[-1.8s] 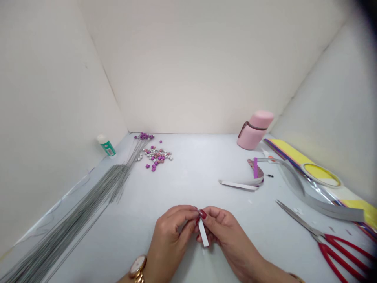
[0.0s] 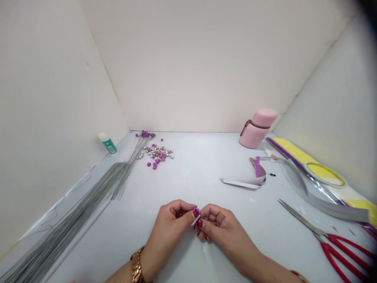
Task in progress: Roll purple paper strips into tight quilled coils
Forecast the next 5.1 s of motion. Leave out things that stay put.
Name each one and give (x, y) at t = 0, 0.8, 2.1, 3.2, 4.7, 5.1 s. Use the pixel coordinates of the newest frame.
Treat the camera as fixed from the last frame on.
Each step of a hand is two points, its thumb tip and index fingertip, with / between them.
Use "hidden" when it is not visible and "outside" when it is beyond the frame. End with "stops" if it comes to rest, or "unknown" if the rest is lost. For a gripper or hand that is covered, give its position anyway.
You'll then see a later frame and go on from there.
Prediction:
right hand: (197, 221)/(199, 225) (200, 215)/(200, 220) (198, 216)/(198, 219) (202, 209)/(202, 223) (205, 213)/(206, 217) (205, 209)/(205, 212)

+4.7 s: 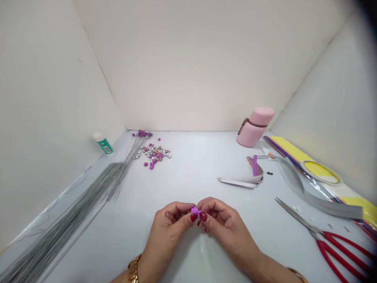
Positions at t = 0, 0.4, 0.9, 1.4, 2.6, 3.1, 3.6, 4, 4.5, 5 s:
left hand: (197, 213)/(197, 211) (198, 214)/(197, 212) (196, 211)/(195, 210) (195, 213)/(196, 213) (197, 216)/(198, 215) (198, 217)/(202, 212) (198, 215)/(199, 209) (198, 215)/(199, 213) (199, 217)/(204, 214) (196, 215)/(197, 212)

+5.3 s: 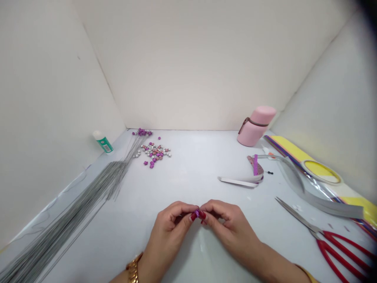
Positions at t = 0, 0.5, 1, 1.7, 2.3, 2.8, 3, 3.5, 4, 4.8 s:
left hand: (195, 213)/(201, 213) (198, 219)/(203, 214) (197, 211)/(197, 208) (203, 218)/(205, 214) (200, 215)/(199, 216) (199, 216)/(201, 212) (200, 215)/(201, 211) (202, 220)/(201, 214) (201, 220)/(201, 213) (201, 222)/(202, 226)

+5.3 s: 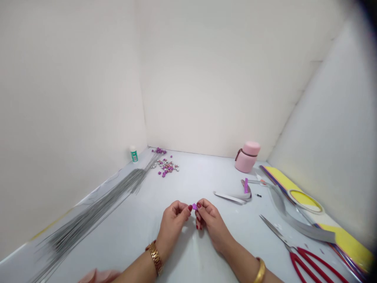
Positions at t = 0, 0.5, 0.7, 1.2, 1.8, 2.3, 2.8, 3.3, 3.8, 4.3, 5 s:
purple folded paper strip: (194, 207) (192, 208) (191, 208) (191, 208) (190, 211) (192, 212) (191, 215) (191, 213) (192, 212) stops
red-handled scissors: (293, 249) (293, 249) (293, 249) (293, 249) (293, 249) (293, 249) (293, 249) (293, 249) (293, 249) (293, 249) (277, 245)
left hand: (191, 206)/(190, 209) (193, 209)/(194, 208) (193, 208)/(191, 208) (193, 209)/(193, 211) (195, 211)/(196, 213) (191, 207)/(192, 211) (192, 207)/(192, 218) (191, 207)/(192, 216) (192, 209)/(192, 216) (193, 210)/(193, 213) (192, 209)/(193, 212)
right hand: (198, 203)/(199, 212) (197, 203)/(196, 214) (197, 203)/(196, 213) (196, 207)/(196, 216) (194, 207)/(196, 217) (196, 204)/(196, 214) (194, 214)/(194, 221) (193, 207)/(194, 215) (193, 207)/(195, 215) (263, 224)/(261, 221) (274, 254)/(268, 231)

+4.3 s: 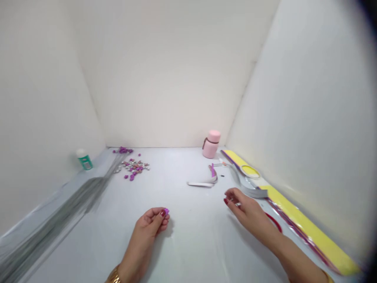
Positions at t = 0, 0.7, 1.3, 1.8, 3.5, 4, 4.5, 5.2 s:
purple folded paper strip: (167, 211) (167, 211) (165, 209) (168, 211) (170, 214) (172, 215) (174, 217) (176, 217)
red-handled scissors: (272, 220) (238, 215) (189, 216) (186, 225) hidden (244, 214) stops
left hand: (169, 211)/(169, 213) (167, 210)/(169, 213) (164, 208)/(165, 210) (168, 210)/(169, 212) (167, 215)/(170, 216) (168, 223)/(175, 221) (172, 213)/(177, 215) (176, 213)/(178, 218)
right hand: (230, 202)/(227, 200) (238, 224)/(233, 206) (192, 226)/(181, 205) (187, 232)/(176, 218) unknown

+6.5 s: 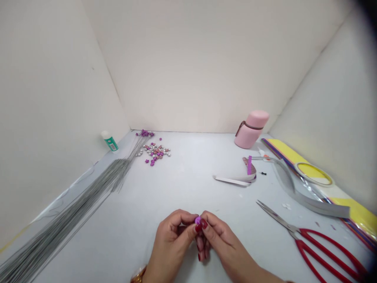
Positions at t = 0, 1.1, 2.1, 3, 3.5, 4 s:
left hand: (199, 221)/(199, 226) (195, 224)/(201, 222) (194, 232)/(200, 235) (196, 222)/(200, 222) (195, 229)/(202, 223) (194, 231)/(200, 229)
right hand: (202, 218)/(203, 237) (204, 223)/(197, 220) (203, 231)/(194, 230) (201, 222)/(193, 219) (202, 224)/(193, 219) (202, 227)/(192, 222)

